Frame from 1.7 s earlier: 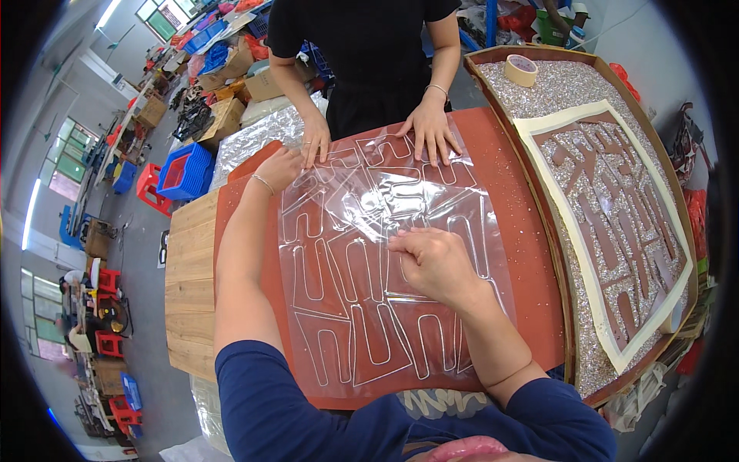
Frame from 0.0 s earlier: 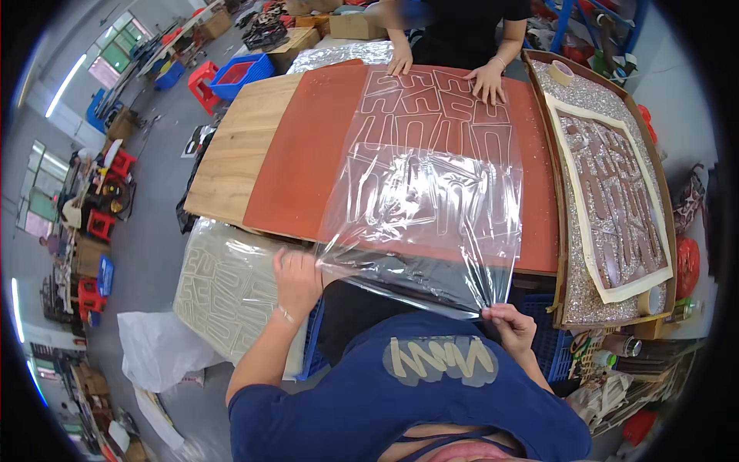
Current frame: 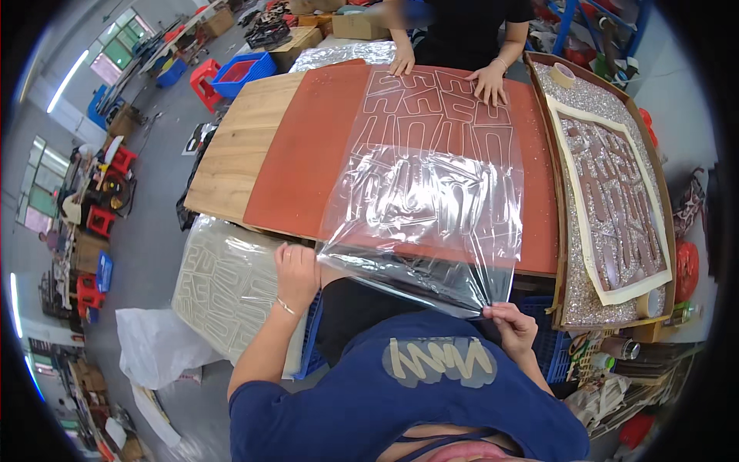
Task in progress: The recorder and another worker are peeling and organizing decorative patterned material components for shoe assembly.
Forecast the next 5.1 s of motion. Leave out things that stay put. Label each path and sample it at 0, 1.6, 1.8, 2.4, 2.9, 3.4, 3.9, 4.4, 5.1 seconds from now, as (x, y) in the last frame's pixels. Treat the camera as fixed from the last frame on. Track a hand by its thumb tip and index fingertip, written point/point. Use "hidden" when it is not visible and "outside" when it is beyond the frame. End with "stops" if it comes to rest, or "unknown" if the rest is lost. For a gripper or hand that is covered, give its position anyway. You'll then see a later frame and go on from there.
clear plastic backing film: (418, 229) (442, 226) (447, 223) (447, 232) (427, 249) (392, 246) (374, 234) (349, 231) (268, 222)
left hand: (316, 265)/(313, 264) (460, 309)/(481, 259) (465, 291)/(486, 247) (457, 294)/(475, 279) (347, 329)/(358, 322) (303, 335)/(301, 315) (204, 324)/(201, 299) (154, 254)/(168, 242) (120, 190)/(131, 187)
right hand: (495, 319)/(493, 315) (477, 312)/(468, 299) (481, 314)/(471, 298) (516, 190)/(512, 168) (489, 252)/(488, 234) (504, 231)/(506, 213) (513, 244)/(512, 221) (414, 301)/(428, 282) (268, 336)/(271, 332)

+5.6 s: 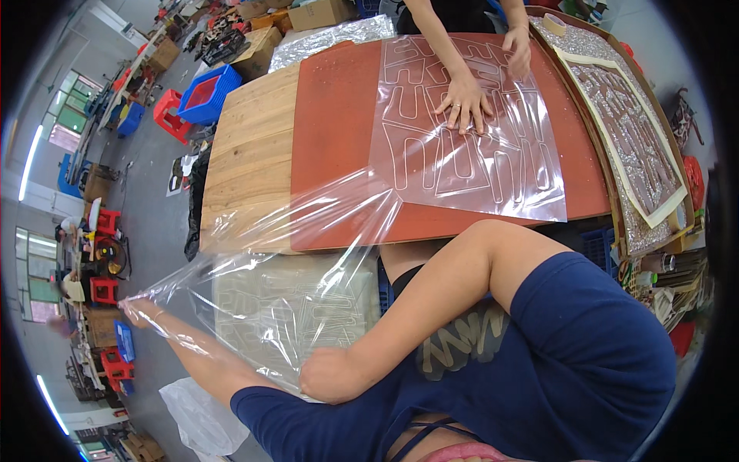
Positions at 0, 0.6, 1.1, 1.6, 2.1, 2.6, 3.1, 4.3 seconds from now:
clear plastic backing film: (283, 277) (210, 318) (221, 223) (191, 339) (173, 315) (240, 186) (286, 170) (277, 172)
left hand: (127, 298)/(128, 301) (99, 404)/(99, 393) (76, 374)/(56, 341) unknown
right hand: (324, 391)/(323, 385) (301, 311)/(299, 306) (369, 159)/(357, 157) (335, 312)/(335, 306) (322, 311)/(334, 310) (346, 225)/(347, 243) (353, 232)/(349, 241) (440, 232)/(435, 231)

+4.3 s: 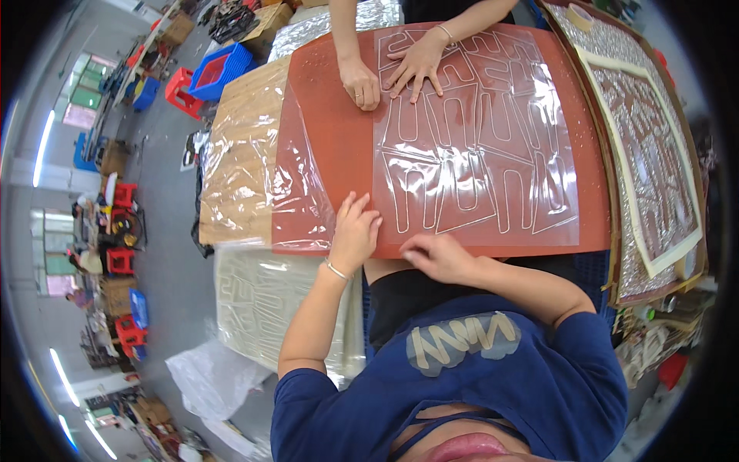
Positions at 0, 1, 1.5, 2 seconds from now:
left hand: (378, 221)/(377, 212) (414, 236)/(409, 229) stops
right hand: (408, 256)/(405, 252) (386, 161)/(380, 144) (476, 311)/(465, 307) unknown

